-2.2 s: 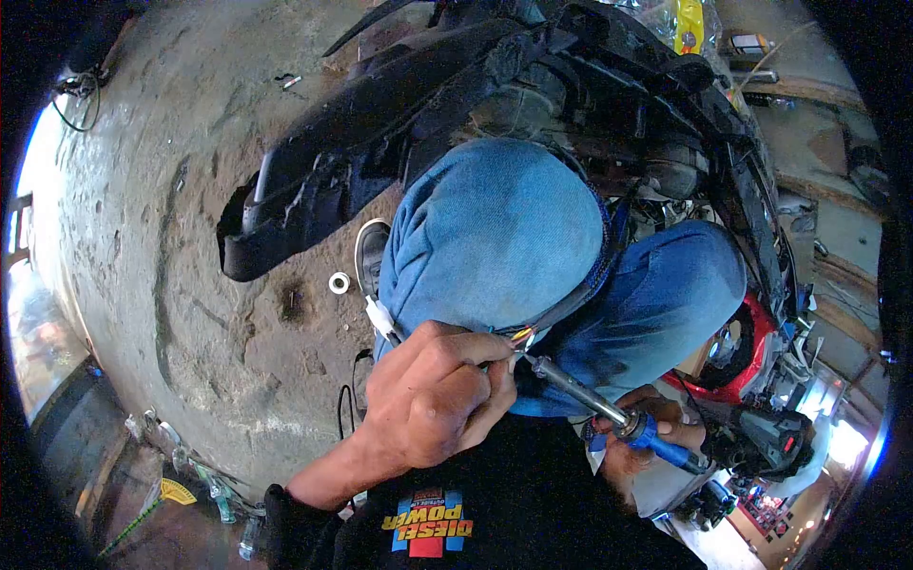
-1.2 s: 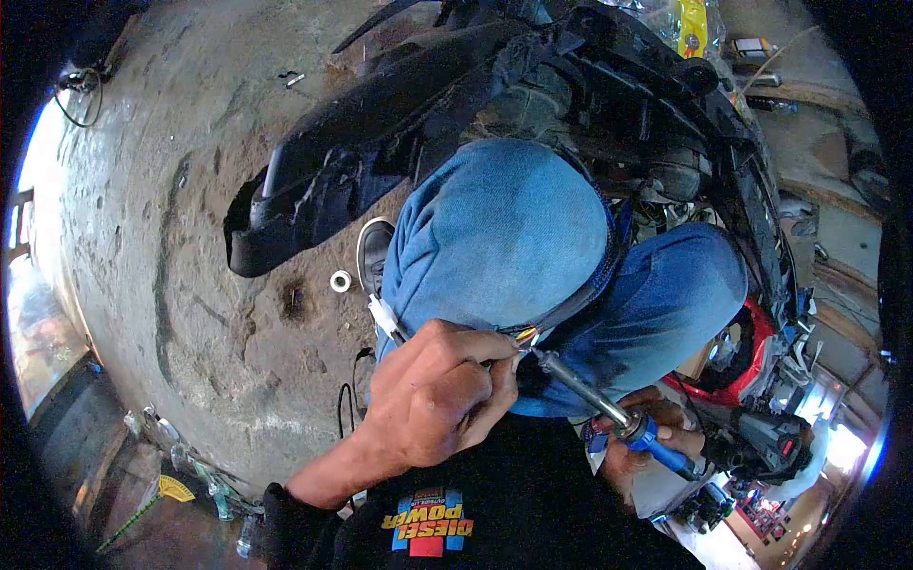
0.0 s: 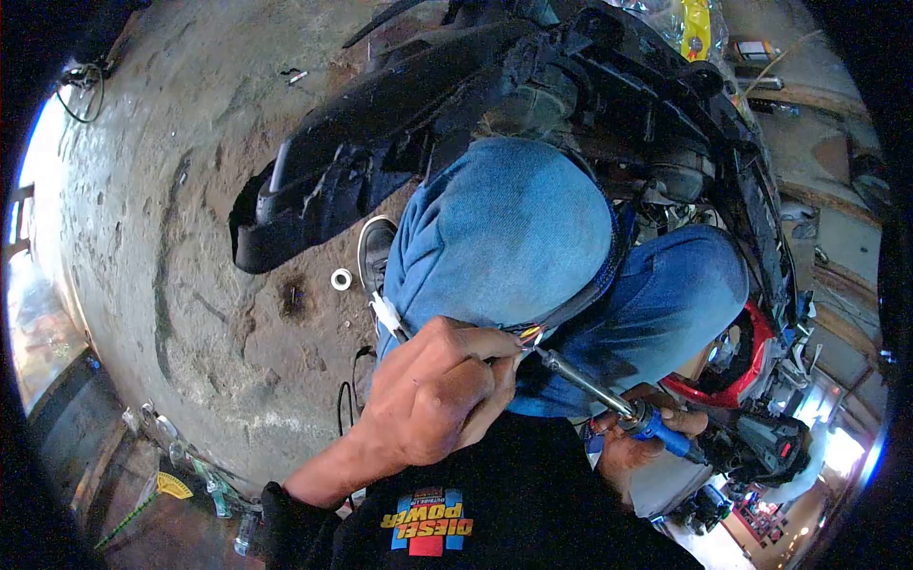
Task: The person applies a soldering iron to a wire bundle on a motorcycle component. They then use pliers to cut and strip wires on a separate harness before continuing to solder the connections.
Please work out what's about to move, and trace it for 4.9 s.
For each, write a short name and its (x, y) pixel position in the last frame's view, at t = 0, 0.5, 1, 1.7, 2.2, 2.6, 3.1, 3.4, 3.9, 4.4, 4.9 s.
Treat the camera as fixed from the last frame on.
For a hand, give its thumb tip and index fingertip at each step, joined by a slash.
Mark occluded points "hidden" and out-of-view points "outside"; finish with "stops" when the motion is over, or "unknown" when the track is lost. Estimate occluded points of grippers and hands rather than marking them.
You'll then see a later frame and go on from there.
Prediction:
left hand: (511, 357)/(485, 369) (507, 360)/(491, 361) (508, 365)/(491, 363) (510, 369)/(476, 390) (508, 374)/(482, 385) (509, 375)/(492, 379) (497, 377)/(502, 368) (500, 377)/(501, 371) (505, 376)/(488, 380) (499, 362)/(472, 385) (510, 361)/(468, 394)
right hand: (656, 444)/(628, 395) (659, 436)/(620, 396) (665, 439)/(635, 397) (674, 434)/(644, 406) (656, 422)/(629, 404) (659, 443)/(611, 414) (651, 434)/(620, 383) (652, 421)/(600, 416) (637, 433)/(618, 384) (642, 430)/(595, 421) (618, 451)/(643, 433)

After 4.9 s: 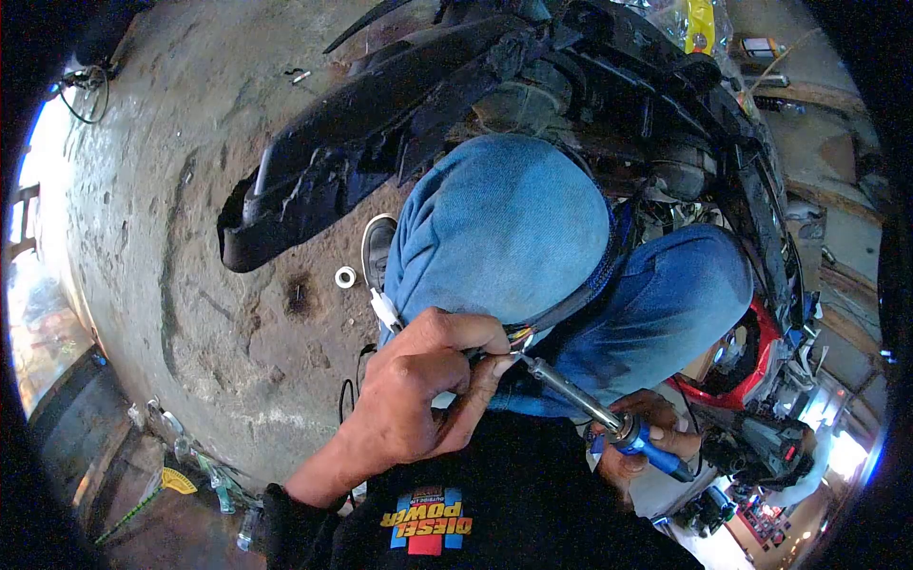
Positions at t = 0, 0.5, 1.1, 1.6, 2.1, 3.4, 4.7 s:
blue-handled soldering iron: (623, 430) (610, 437) (612, 437) (650, 426) (700, 443) (638, 356) (637, 342)
black-sleeved wire harness: (544, 321) (543, 320) (543, 319) (543, 320) (548, 323) (559, 346) (550, 336)
left hand: (504, 361)/(460, 393) (503, 357)/(467, 368) (503, 363)/(466, 375) (500, 363)/(465, 384) (504, 369)/(469, 374) (506, 364)/(481, 333) (491, 363)/(504, 336)
right hand: (617, 452)/(642, 435) (613, 465)/(638, 443) (635, 469)/(646, 440) (686, 478)/(686, 444) (768, 442)/(757, 445) (568, 367)/(573, 341) (569, 360)/(574, 340)

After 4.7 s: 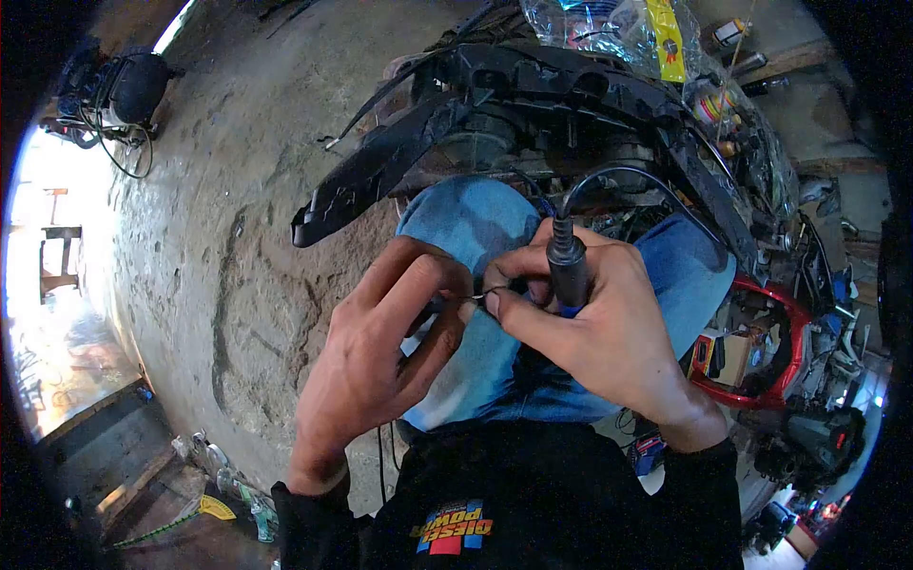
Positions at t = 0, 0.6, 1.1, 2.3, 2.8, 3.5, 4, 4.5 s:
blue-handled soldering iron: (569, 289) (601, 292) (740, 412) (638, 399) (594, 419) (602, 427) (602, 429) (605, 435)
black-sleeved wire harness: (495, 289) (501, 290) (509, 287) (512, 298) stops
left hand: (457, 313)/(459, 289) (463, 302)/(456, 285) (460, 309)/(456, 292) (460, 332)/(463, 323) (470, 339)/(469, 323) stops
right hand: (509, 303)/(520, 296) (523, 293)/(516, 272) (859, 404)/(804, 341) (660, 424)/(656, 405) (629, 455)/(632, 418) (618, 437)/(594, 431) (613, 444)/(583, 443) (631, 452)/(606, 439)

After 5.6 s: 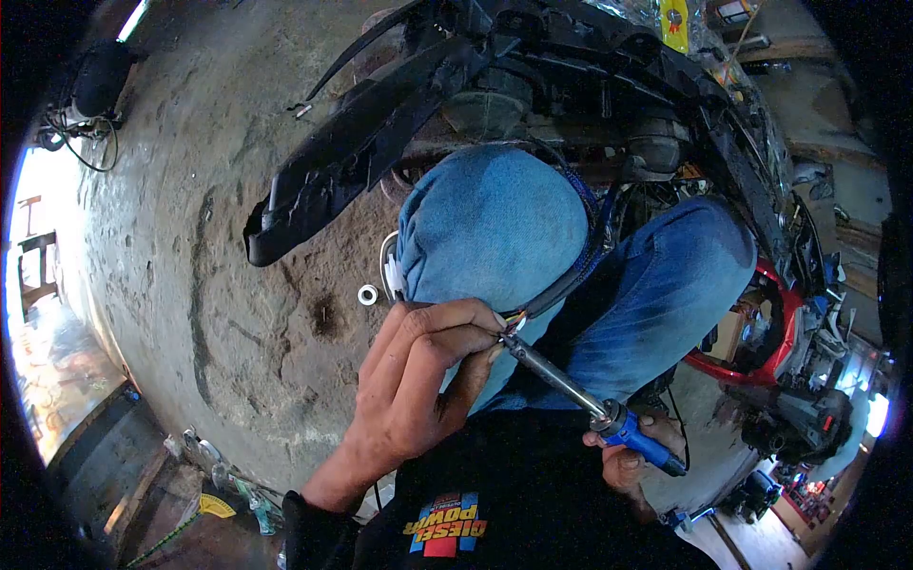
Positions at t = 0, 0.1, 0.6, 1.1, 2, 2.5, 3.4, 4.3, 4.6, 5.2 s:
blue-handled soldering iron: (609, 418) (609, 417) (610, 418) (616, 412) (611, 407) (624, 401) (629, 412) (616, 420) (611, 422) (607, 424)
right hand: (635, 449)/(629, 421) (634, 450)/(631, 423) (639, 455)/(645, 426) (645, 453)/(652, 419) (640, 448)/(649, 406) (655, 432)/(650, 392) (633, 453)/(646, 408) (660, 451)/(667, 408) (700, 455)/(707, 412) (724, 459)/(735, 418)

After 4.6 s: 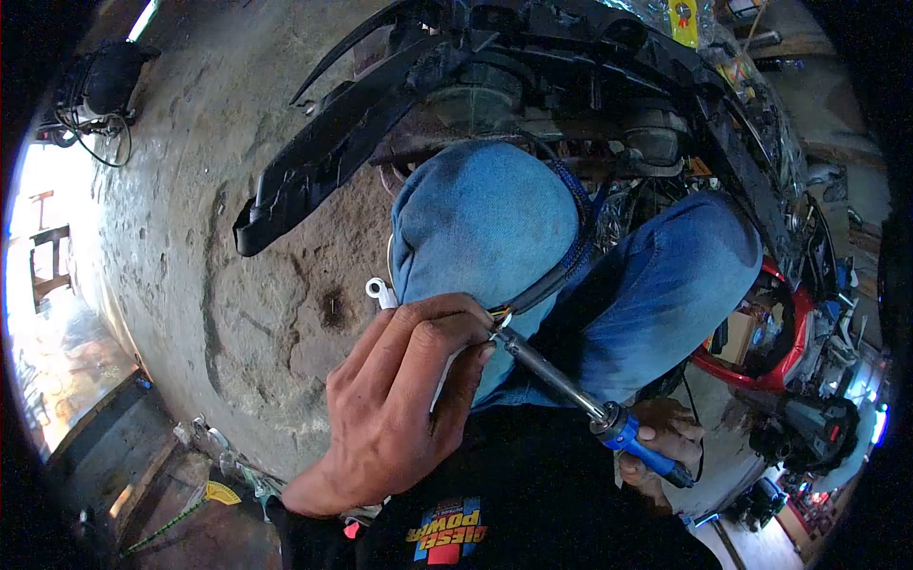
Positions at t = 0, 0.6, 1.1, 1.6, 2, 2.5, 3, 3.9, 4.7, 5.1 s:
blue-handled soldering iron: (609, 422) (605, 424) (608, 428) (623, 433) (657, 429) (669, 430) (759, 420) (617, 409) (611, 415) (610, 414)
right hand: (699, 461)/(709, 416) (724, 466)/(737, 424) (712, 457)/(725, 419) (668, 449)/(677, 419) (680, 450)/(689, 423) (699, 450)/(704, 426) (745, 461)/(751, 419) (649, 458)/(656, 409) (621, 463)/(635, 424) (617, 458)/(636, 424)

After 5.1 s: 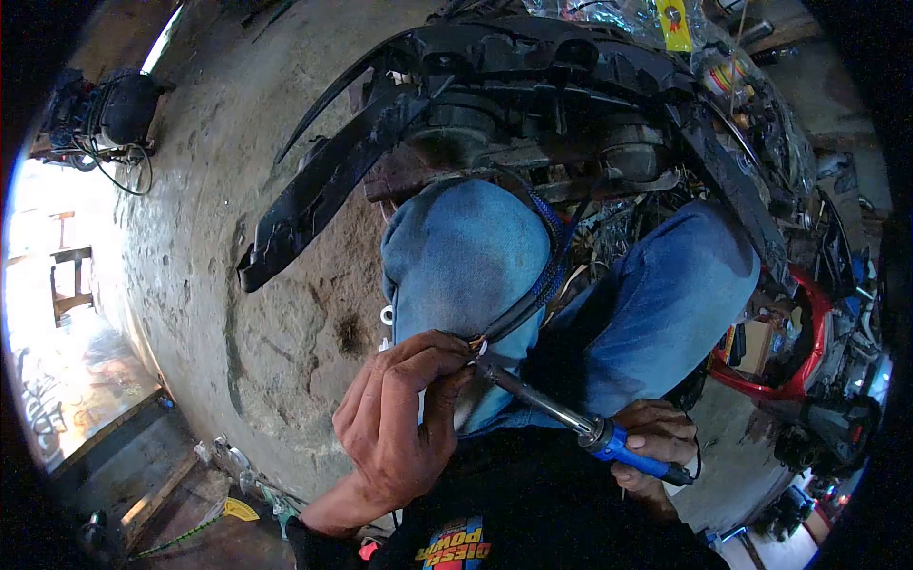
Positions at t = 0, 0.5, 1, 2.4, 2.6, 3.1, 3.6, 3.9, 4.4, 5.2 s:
blue-handled soldering iron: (599, 435) (602, 436) (665, 458) (542, 416) (540, 417) (536, 416) (536, 415) (536, 413) (547, 419) (572, 413)
left hand: (458, 364)/(445, 350) (455, 364)/(442, 352) (449, 370)/(442, 361) (452, 376)/(459, 361) (453, 384)/(463, 367) (450, 387)/(462, 369) (446, 385)/(459, 374) (451, 378)/(453, 367) (458, 390)/(469, 364) (461, 388)/(461, 361)
right hand: (608, 479)/(625, 444) (616, 475)/(634, 448) (762, 509)/(748, 507) (484, 384)/(483, 363) (485, 391)/(485, 365) (482, 391)/(481, 361) (484, 394)/(479, 354) (484, 389)/(479, 354) (488, 386)/(485, 374) (497, 380)/(502, 366)

